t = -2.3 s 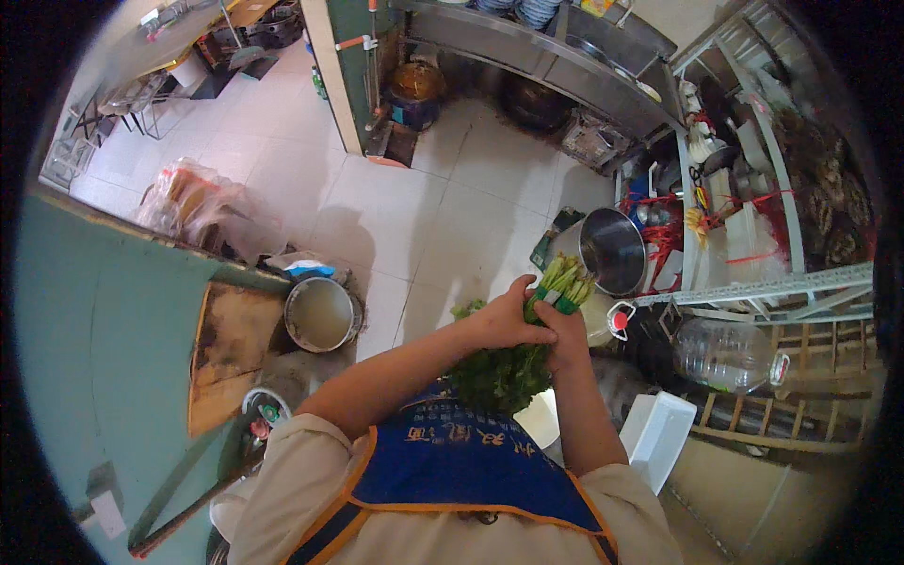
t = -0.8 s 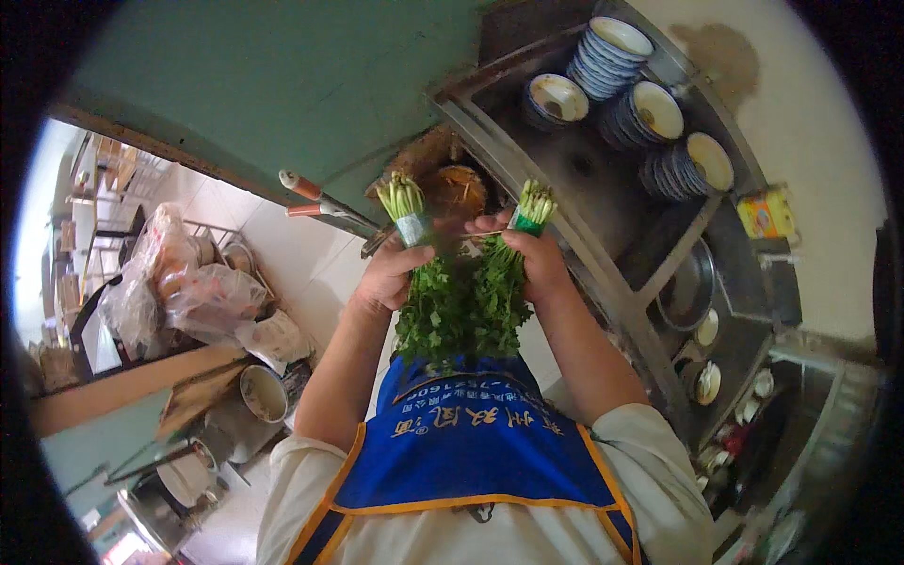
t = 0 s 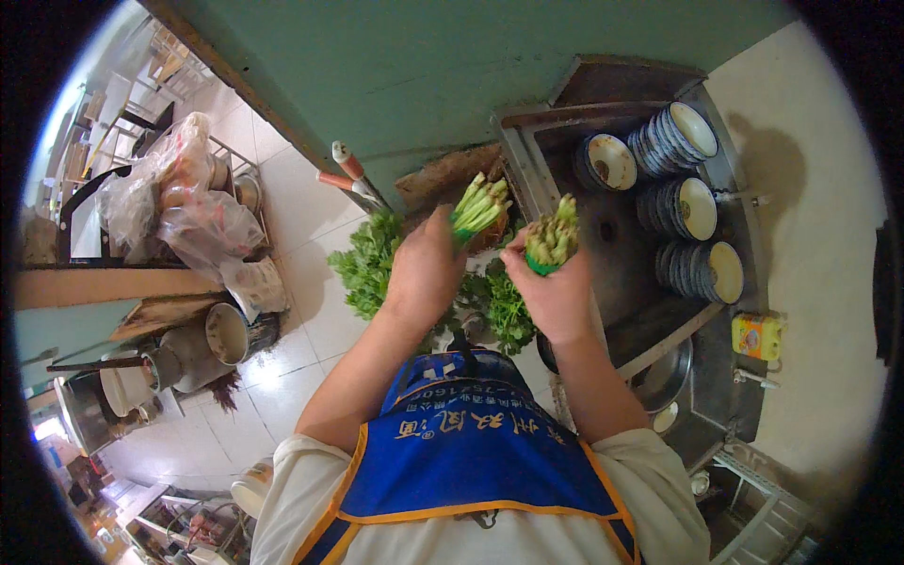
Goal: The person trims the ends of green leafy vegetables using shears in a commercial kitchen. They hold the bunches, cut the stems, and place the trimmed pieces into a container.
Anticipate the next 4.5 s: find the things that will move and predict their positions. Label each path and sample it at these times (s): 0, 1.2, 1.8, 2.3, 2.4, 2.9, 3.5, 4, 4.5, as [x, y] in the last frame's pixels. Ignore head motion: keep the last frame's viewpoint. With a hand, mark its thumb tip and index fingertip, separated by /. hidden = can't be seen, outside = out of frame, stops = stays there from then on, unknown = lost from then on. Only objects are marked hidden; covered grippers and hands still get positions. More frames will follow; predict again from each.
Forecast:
bunch of cilantro: [403, 251] [429, 312] [430, 298] [388, 300] [378, 305] [376, 313] [375, 317] [401, 294] [410, 305]
bunch of cilantro: [520, 290] [499, 287] [518, 267] [519, 257] [518, 260] [516, 245] [515, 233] [446, 256] [453, 270]
green tape band: [462, 234] [477, 244] [492, 225] [498, 218] [505, 202] [509, 191] [467, 203] hidden hidden
green tape band: [541, 264] [518, 259] [553, 229] [539, 207] [538, 208] [528, 194] [525, 182] [457, 238] [455, 238]
white label strip: hidden hidden [441, 235] [389, 245] [380, 253] [377, 267] [375, 270] [404, 247] [422, 246]
left hand: [457, 252]/[445, 213] [466, 269]/[462, 252] [453, 257]/[464, 241] [406, 260]/[413, 251] [393, 267]/[399, 261] [387, 277]/[393, 274] [386, 276]/[390, 276] [415, 260]/[421, 243] [435, 258]/[432, 222]
right hand: [506, 256]/[516, 245] [490, 253]/[499, 242] [521, 225]/[535, 215] [514, 211]/[520, 211] [513, 210]/[518, 213] [510, 201]/[516, 199] [505, 189]/[520, 189] [426, 235]/[433, 212] [427, 239]/[436, 214]

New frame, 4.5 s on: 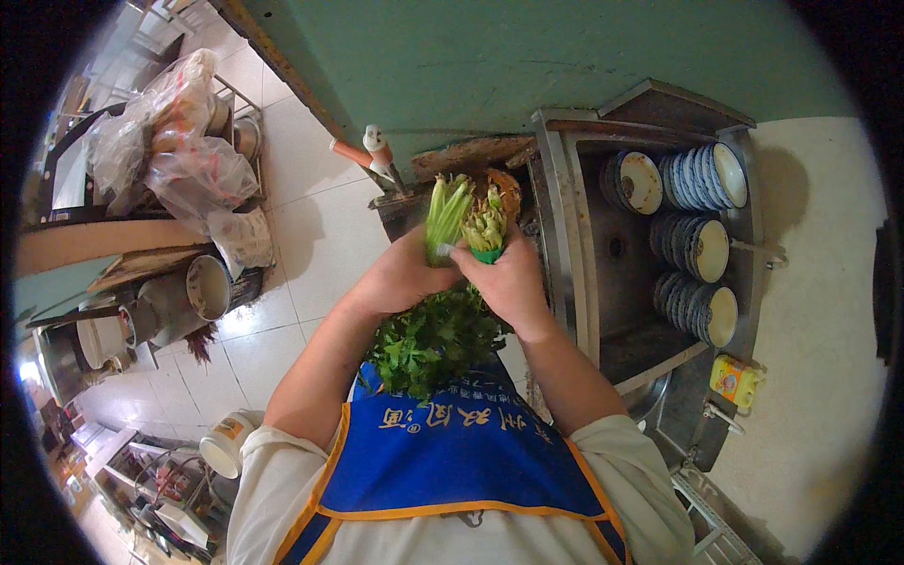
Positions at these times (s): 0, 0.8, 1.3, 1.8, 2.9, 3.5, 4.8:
bunch of cilantro: [424, 318] [410, 316] [387, 323] [374, 317] [426, 335] [433, 341] [417, 332]
bunch of cilantro: [477, 290] [524, 268] [530, 246] [509, 261] [485, 316] [483, 323] [456, 330]
green tape band: [486, 254] [558, 215] [559, 189] [536, 204] [501, 262] [502, 267] [444, 248]
white label strip: [444, 250] [521, 211] [487, 189] [487, 189] hidden hidden hidden
left hand: [459, 273]/[461, 228] [430, 280]/[425, 262] [401, 293]/[406, 273] [385, 280]/[399, 259] [451, 289]/[461, 258] [468, 294]/[469, 259] [445, 284]/[449, 253]
right hand: [455, 250]/[468, 223] [526, 217]/[534, 216] [534, 195]/[546, 195] [512, 210]/[516, 206] [476, 277]/[460, 243] [474, 279]/[458, 240] [454, 258]/[466, 241]

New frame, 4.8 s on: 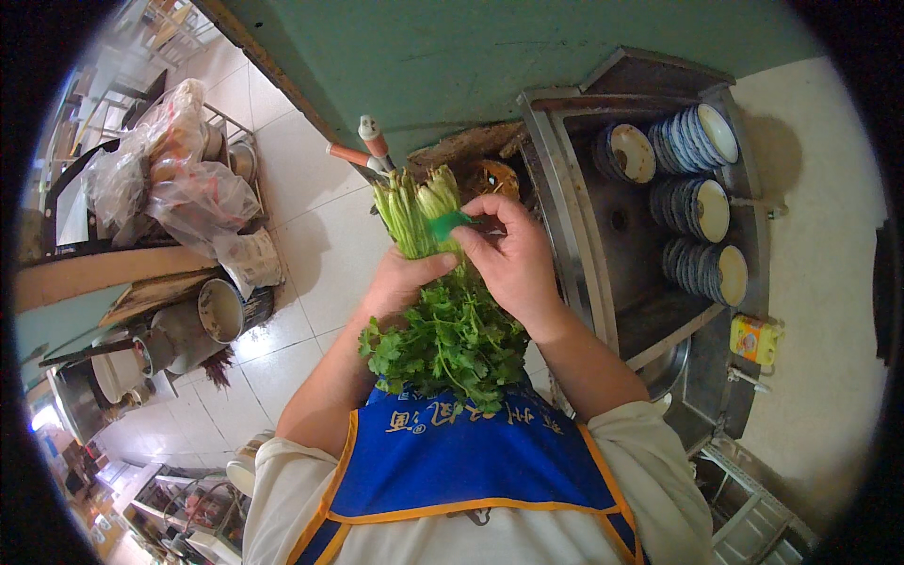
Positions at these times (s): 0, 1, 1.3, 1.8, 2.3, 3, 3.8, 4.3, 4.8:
bunch of cilantro: [431, 311] [440, 317] [436, 323] [432, 330] [426, 324] [414, 316] [377, 314] [375, 307] [373, 303]
green tape band: [448, 225] [459, 233] [479, 246] [494, 230] [487, 227] [510, 222] [499, 180] [492, 178] [509, 162]
left hand: [452, 257]/[453, 232] [479, 258]/[475, 233] [484, 284]/[475, 256] [478, 308]/[478, 276] [441, 306]/[459, 275] [392, 275]/[417, 250] [349, 287]/[368, 273] [331, 293]/[355, 270] [341, 286]/[362, 258]
right hand: [458, 232]/[468, 214] [467, 238]/[476, 227] [485, 220]/[491, 209] [496, 213]/[502, 206] [488, 210]/[494, 206] [522, 207]/[524, 206] [509, 169]/[517, 166] [500, 171]/[499, 169] [507, 174]/[510, 175]

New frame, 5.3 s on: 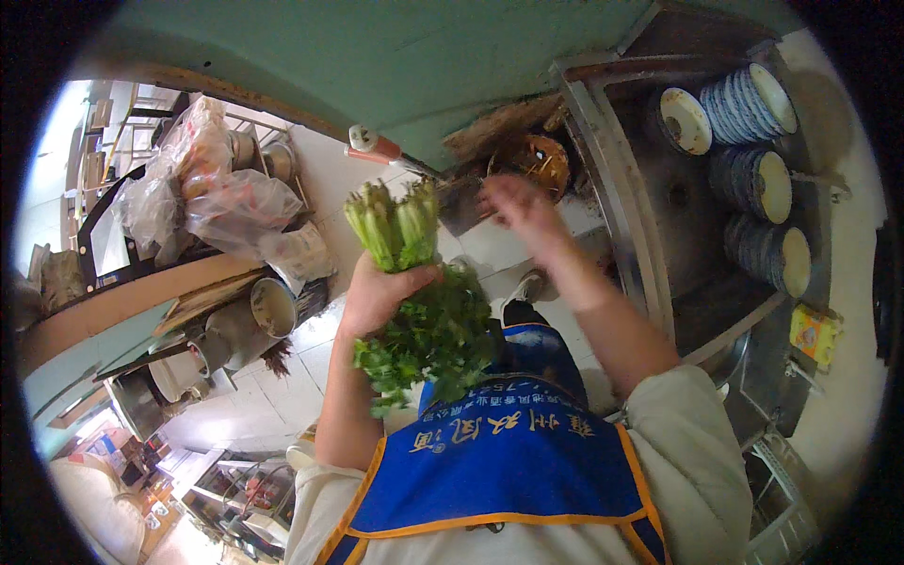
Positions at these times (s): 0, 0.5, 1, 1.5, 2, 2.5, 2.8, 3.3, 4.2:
bunch of cilantro: [414, 311] [443, 329] [457, 341] [470, 332] [474, 333] [494, 332] [488, 327] stops
bunch of cilantro: hidden [490, 315] [512, 316] [510, 315] [515, 315] hidden hidden hidden hidden
white label strip: hidden hidden [512, 253] [502, 257] [501, 257] [494, 277] [482, 264] [484, 251] [487, 251]
left hand: [433, 273]/[428, 251] [461, 286]/[468, 256] [483, 287]/[482, 248] [504, 288]/[488, 243] [508, 294]/[503, 261] [509, 307]/[509, 268] [502, 290]/[503, 255] [503, 271]/[502, 245] [505, 268]/[502, 247]
right hand: [490, 192]/[487, 187] [485, 272]/[462, 248] [521, 273]/[488, 235] [509, 270]/[485, 238] [511, 267]/[490, 239] [508, 282]/[483, 236] [504, 279]/[483, 221] [500, 258]/[508, 243] [502, 255]/[506, 243]

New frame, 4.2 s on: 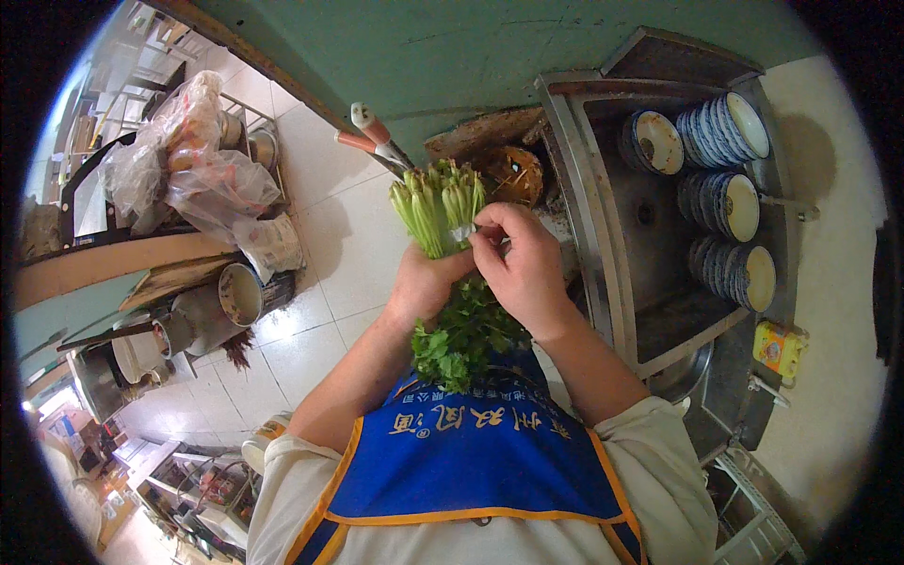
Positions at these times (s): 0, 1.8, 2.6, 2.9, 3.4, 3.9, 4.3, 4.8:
bunch of cilantro: [456, 304] [459, 313] [462, 310] [461, 303] [435, 304] [397, 309] [391, 313] [414, 304]
white label strip: [462, 233] [475, 249] [484, 241] [521, 214] [522, 178] hidden hidden hidden
left hand: [477, 251]/[475, 233] [481, 267]/[475, 241] [482, 267]/[481, 243] [478, 265]/[484, 245] [438, 268]/[447, 241] [388, 281]/[398, 264] [381, 286]/[391, 268] [425, 278]/[421, 251]
right hand: [476, 235]/[481, 224] [487, 255]/[495, 252] [495, 254]/[502, 245] [533, 227]/[533, 222] [529, 178]/[529, 180] [522, 163]/[534, 165] [529, 169]/[536, 169] [433, 263]/[417, 224]

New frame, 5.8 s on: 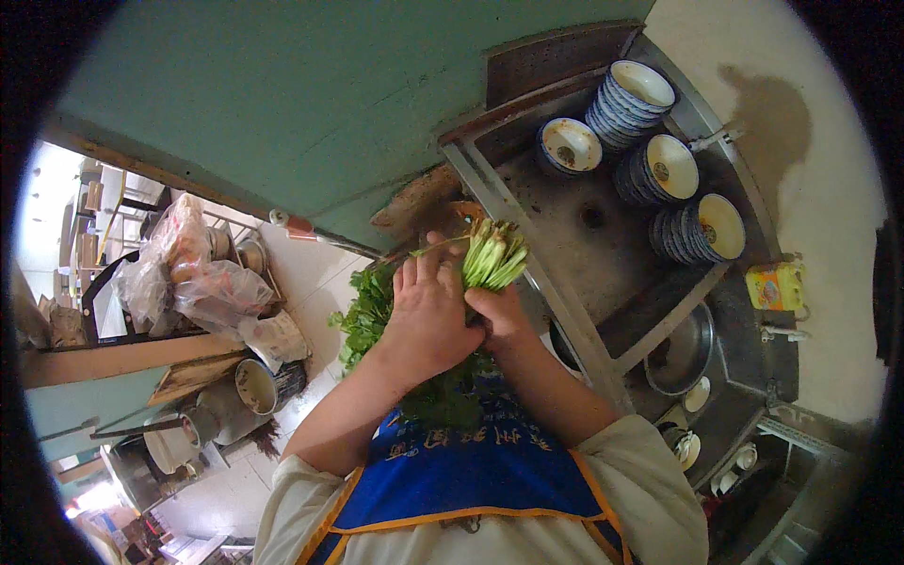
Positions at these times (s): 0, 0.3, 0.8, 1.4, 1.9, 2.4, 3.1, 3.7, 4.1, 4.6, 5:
bunch of cilantro: [459, 332] [466, 325] [428, 344] [456, 403] [559, 465] [596, 549] [548, 549] [550, 554] [584, 517] [505, 430] [473, 342]
red and yellow handled shears: hidden hidden hidden [615, 562] [615, 562] [615, 562] [613, 558] [619, 554] [652, 479] [505, 362] [380, 298]
left hand: [471, 320]/[453, 248] [478, 347]/[443, 256] [460, 341]/[414, 247] [485, 380]/[503, 317] [573, 487]/[624, 470] [602, 547]/[636, 548] [621, 547]/[625, 547] [623, 540]/[627, 537] [624, 497]/[632, 487] [509, 392]/[521, 362] [412, 309]/[394, 294]
right hand: [466, 295]/[453, 242] [498, 287]/[470, 243] [448, 296]/[444, 242] [499, 350]/[505, 306] [609, 459]/[612, 433] [630, 544]/[642, 531] [553, 556]/[554, 550] outside/[560, 557] [606, 511]/[614, 502] [506, 388]/[517, 358] [460, 312]/[467, 292]

